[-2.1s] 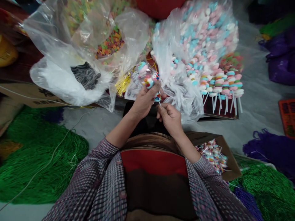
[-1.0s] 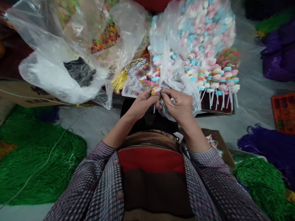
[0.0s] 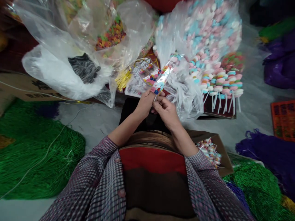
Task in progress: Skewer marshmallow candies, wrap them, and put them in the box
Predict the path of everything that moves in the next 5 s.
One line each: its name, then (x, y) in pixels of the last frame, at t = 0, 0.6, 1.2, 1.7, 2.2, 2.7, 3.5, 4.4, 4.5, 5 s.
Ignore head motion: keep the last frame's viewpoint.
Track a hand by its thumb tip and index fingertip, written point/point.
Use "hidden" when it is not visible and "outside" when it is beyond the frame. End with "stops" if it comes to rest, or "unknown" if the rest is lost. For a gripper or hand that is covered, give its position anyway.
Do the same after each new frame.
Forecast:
blue marshmallow skewer in clear wrapper: (165, 75) (148, 80) (155, 70) (154, 73) (149, 82) (149, 88) (153, 100) (148, 86) (156, 82) (159, 80)
left hand: (157, 84)/(161, 93) (161, 98)/(159, 103) (163, 90)/(158, 98) (155, 83)/(158, 88) (133, 66)/(142, 60) (142, 72)/(146, 74) (153, 78)/(153, 91) unknown
right hand: (152, 102)/(153, 101) (162, 96)/(158, 100) (163, 97)/(160, 101) (164, 97)/(160, 101) (162, 102)/(159, 106) (157, 107)/(161, 99) (149, 112)/(152, 118) (155, 108)/(154, 111) (157, 105)/(156, 108) (158, 104)/(157, 107)

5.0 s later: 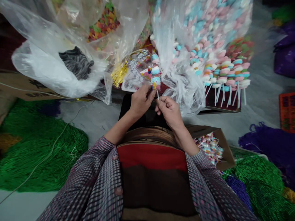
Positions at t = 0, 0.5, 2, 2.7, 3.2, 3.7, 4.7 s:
blue marshmallow skewer in clear wrapper: (156, 72) (155, 76) (149, 79) (166, 81) (151, 73) (93, 45) (98, 48)
left hand: (157, 89)/(152, 90) (154, 90)/(154, 85) (158, 91)/(153, 102) (161, 93)/(157, 97) (148, 87)/(142, 94) (101, 53)/(107, 62) (105, 59)/(111, 66)
right hand: (155, 99)/(156, 102) (154, 98)/(155, 102) (157, 102)/(156, 103) (158, 82)/(159, 78) (144, 72)/(148, 69) (134, 54)/(130, 59) (135, 55)/(137, 59)

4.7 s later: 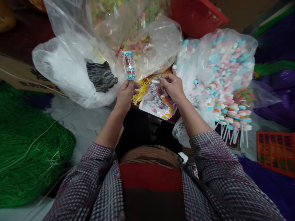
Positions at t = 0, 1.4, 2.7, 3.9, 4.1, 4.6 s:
blue marshmallow skewer in clear wrapper: (130, 66) (133, 73) (150, 78) (170, 87) (171, 88) (186, 102)
gold twist tie: (154, 76) (151, 81) (160, 93) (163, 102) (165, 102) (170, 115)
left hand: (133, 77)/(136, 85) (137, 83)/(137, 90) (153, 85)/(157, 93) (163, 97)/(159, 104) (163, 98)/(161, 104) (169, 110)/(168, 118)
right hand: (159, 78)/(159, 82) (155, 80)/(152, 81) (171, 89)/(169, 91) (166, 102)/(164, 107) (168, 102)/(165, 107) (173, 116)/(168, 109)

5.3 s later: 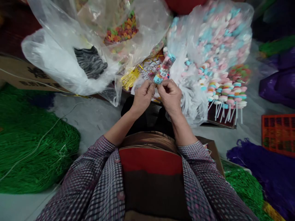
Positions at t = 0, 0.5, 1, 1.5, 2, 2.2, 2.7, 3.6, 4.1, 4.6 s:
blue marshmallow skewer in clear wrapper: (163, 70) (162, 79) (162, 84) (196, 139) (204, 164) hidden hidden hidden hidden hidden
gold twist tie: (155, 85) (163, 91) (162, 96) hidden hidden hidden hidden hidden hidden hidden
clear printed candy wrapper: hidden hidden hidden (154, 83) (157, 83) (156, 83) (156, 78) (163, 83) (166, 83) (184, 98)
left hand: (157, 82)/(155, 87) (157, 75)/(161, 99) (164, 86)/(158, 102) (174, 115)/(183, 116) (161, 72)/(160, 73) (160, 69)/(159, 66) (153, 67)/(154, 71) (164, 87)/(165, 84) (164, 83)/(154, 90) (176, 96)/(164, 102)
right hand: (158, 84)/(158, 89) (165, 83)/(163, 86) (165, 92)/(163, 96) (203, 134)/(200, 134) (207, 161)/(209, 164) (202, 153)/(201, 152) (210, 136)/(205, 132) (164, 87)/(162, 89) (171, 85)/(171, 94) (192, 92)/(187, 107)

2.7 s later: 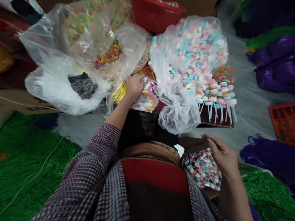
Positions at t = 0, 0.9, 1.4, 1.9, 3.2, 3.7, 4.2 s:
clear printed candy wrapper: (145, 90) (148, 95) (149, 95) (166, 107) (150, 102) (151, 101) (154, 108)
pink marshmallow skewer: hidden hidden hidden hidden (227, 94) (189, 108) (179, 115)
left hand: (141, 80)/(143, 83) (152, 98)/(152, 94) (148, 95)/(143, 102) (161, 105)/(152, 111) (148, 98)/(146, 99) (144, 98)/(145, 100) (150, 103)/(149, 106)
right hand: (206, 139)/(202, 136) (152, 98)/(151, 100) (156, 96)/(159, 103) (173, 100)/(174, 114) (220, 103)/(218, 99) (202, 118)/(201, 113) (196, 121)/(192, 115)

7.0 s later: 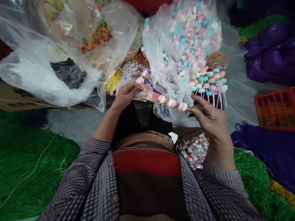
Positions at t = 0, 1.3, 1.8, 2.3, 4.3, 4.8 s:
clear printed candy wrapper: (146, 95) (149, 98) (147, 102) (148, 102) (154, 98) (146, 96)
pink marshmallow skewer: (170, 103) (167, 104) (166, 108) (166, 108) hidden (169, 100)
left hand: (142, 87)/(141, 92) (144, 94)/(142, 93) (138, 98)/(139, 98) (138, 100)/(140, 103) (147, 99)/(143, 98) (139, 97)/(134, 95)
right hand: (189, 109)/(190, 96) (184, 109)/(188, 93) (181, 113)/(184, 96) (182, 113)/(184, 98) unknown

